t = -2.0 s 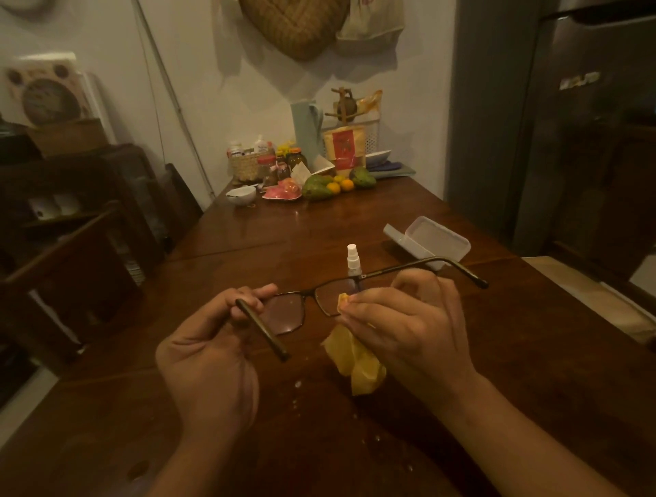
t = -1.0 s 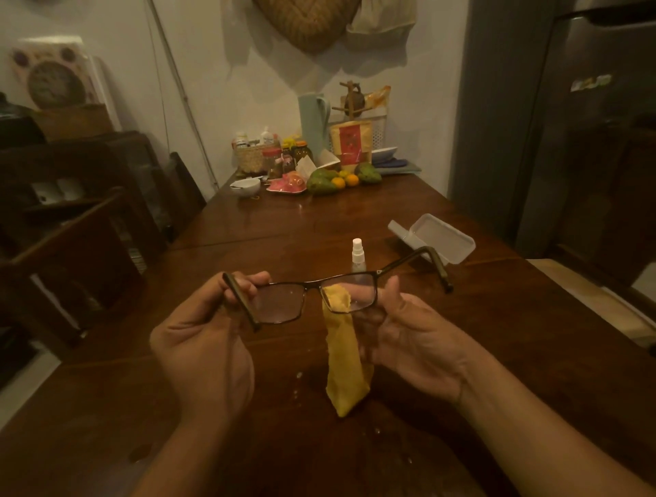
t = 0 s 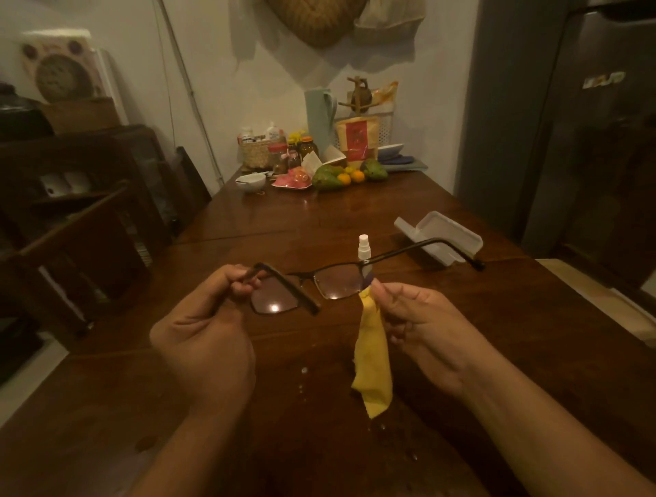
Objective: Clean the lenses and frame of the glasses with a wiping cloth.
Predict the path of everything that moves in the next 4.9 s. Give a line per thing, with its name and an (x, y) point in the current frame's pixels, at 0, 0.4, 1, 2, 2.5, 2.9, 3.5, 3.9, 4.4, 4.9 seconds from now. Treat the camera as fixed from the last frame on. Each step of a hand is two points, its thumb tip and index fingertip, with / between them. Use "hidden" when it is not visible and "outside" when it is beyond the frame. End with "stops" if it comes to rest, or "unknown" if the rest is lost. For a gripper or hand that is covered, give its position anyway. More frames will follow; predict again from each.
dark-framed glasses: (305, 282) (318, 287) (314, 292) (310, 289) (307, 286) (305, 290) (311, 292) (314, 295) (310, 292) (338, 301)
yellow wiping cloth: (372, 354) (359, 351) (363, 352) (353, 347) (341, 330) (348, 344) (345, 343) (345, 352) (345, 350) (328, 357)
left hand: (243, 285)/(242, 268) (255, 281)/(254, 268) (256, 283)/(258, 270) (252, 282)/(255, 272) (247, 279)/(250, 272) (245, 275)/(250, 268) (253, 278)/(253, 268) (256, 280)/(257, 271) (250, 281)/(249, 267) (282, 294)/(290, 275)
right hand: (371, 287)/(356, 297) (354, 300)/(347, 281) (362, 328)/(345, 299) (358, 334)/(328, 286) (351, 339)/(329, 270) (353, 317)/(348, 284) (358, 318)/(342, 285) (348, 322)/(335, 298) (351, 316)/(339, 289) (330, 323)/(320, 303)

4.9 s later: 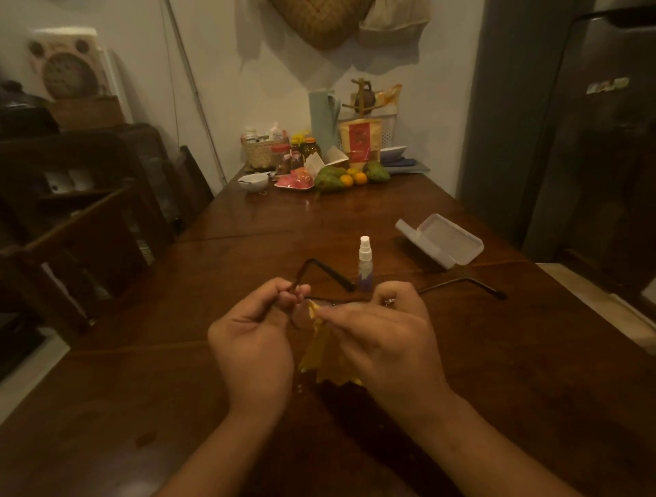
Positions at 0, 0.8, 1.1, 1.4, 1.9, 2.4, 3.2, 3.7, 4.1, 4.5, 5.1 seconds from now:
dark-framed glasses: (338, 301) (340, 295) (331, 303) (340, 301) (336, 302) (328, 296) (322, 301) (328, 304) (306, 292) (316, 294) (298, 286)
yellow wiping cloth: (328, 357) (319, 358) (314, 355) (317, 350) (322, 307) (323, 362) (325, 364) (322, 366) (350, 353) (356, 352) (361, 359)
left hand: (283, 294)/(292, 275) (275, 295)/(282, 275) (274, 294)/(277, 280) (283, 297)/(287, 282) (281, 293)/(284, 284) (272, 290)/(277, 278) (265, 285)/(270, 276) (270, 290)/(275, 279) (252, 281)/(251, 266) (256, 285)/(259, 271) (238, 277)/(244, 268)
right hand: (330, 324)/(321, 303) (325, 332)/(313, 297) (325, 336)/(302, 309) (326, 345)/(299, 300) (320, 347)/(293, 301) (326, 330)/(311, 300) (325, 335)/(313, 310) (322, 341)/(304, 313) (358, 320)/(346, 289) (353, 304)/(355, 287) (364, 320)/(358, 305)

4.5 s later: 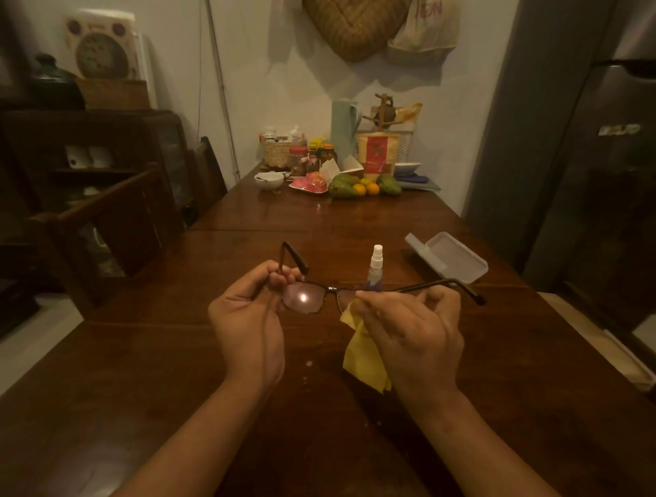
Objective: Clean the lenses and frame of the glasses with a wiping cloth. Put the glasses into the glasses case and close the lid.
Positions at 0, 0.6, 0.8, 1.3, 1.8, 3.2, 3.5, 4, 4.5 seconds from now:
dark-framed glasses: (332, 293) (318, 283) (319, 283) (319, 285) (328, 304) (345, 313) (349, 297) (414, 265) (437, 232)
yellow wiping cloth: (365, 350) (369, 358) (368, 355) (367, 358) (379, 364) stops
left hand: (278, 277)/(281, 265) (262, 269)/(272, 261) (263, 266)/(273, 260) (267, 272)/(266, 255) (276, 277)/(283, 272) (305, 299)/(306, 293) (311, 295)/(309, 289) (366, 303)/(375, 302) (414, 312)/(430, 307)
right hand: (365, 306)/(370, 290) (374, 322)/(369, 307) (367, 313)/(363, 305) (378, 316)/(365, 313) (381, 289)/(373, 277) (397, 284)/(381, 278) (356, 325)/(375, 265) (411, 262)/(401, 249) (433, 231)/(436, 232)

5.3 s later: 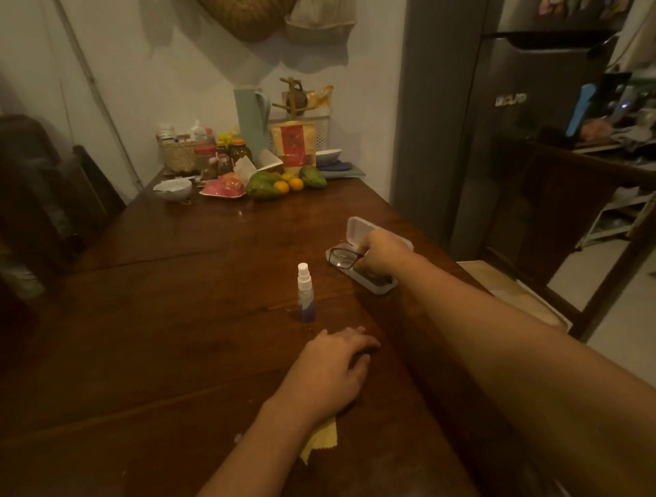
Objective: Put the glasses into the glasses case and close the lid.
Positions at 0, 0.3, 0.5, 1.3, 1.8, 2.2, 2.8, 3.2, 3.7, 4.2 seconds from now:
dark-framed glasses: (354, 261) (359, 256) (359, 252) (354, 283) (383, 315) (399, 312) (428, 321) (428, 321) (428, 321) hidden
translucent plastic glasses case: (369, 256) (372, 256) (374, 254) (356, 268) (407, 298) (405, 298) (433, 308) (444, 312) (464, 325) (448, 325)
left hand: (368, 352)/(382, 332) (369, 353)/(385, 333) (370, 353)/(385, 333) (369, 349)/(382, 331) (381, 265)/(391, 243) (367, 257)/(369, 252) (386, 272)/(391, 259) (392, 284)/(397, 267) (399, 312)/(404, 305) (388, 313)/(401, 302)
right hand: (355, 264)/(356, 261) (354, 262)/(367, 257) (361, 263)/(371, 255) (370, 276)/(357, 272) (386, 306)/(371, 301) (386, 304)/(398, 275) (428, 290)/(424, 275) (432, 291)/(429, 277) (429, 283)/(420, 283) (414, 296)/(410, 293)

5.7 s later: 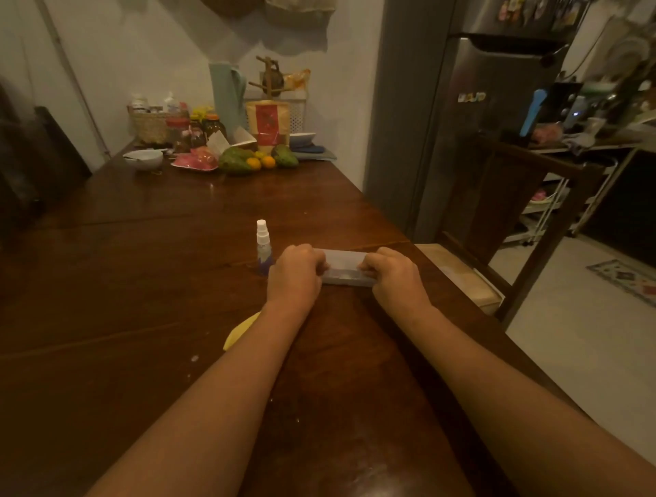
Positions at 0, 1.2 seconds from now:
translucent plastic glasses case: (345, 267) (332, 263)
left hand: (314, 270)/(326, 269) (296, 271)/(323, 247)
right hand: (372, 277)/(357, 270) (355, 271)/(345, 253)

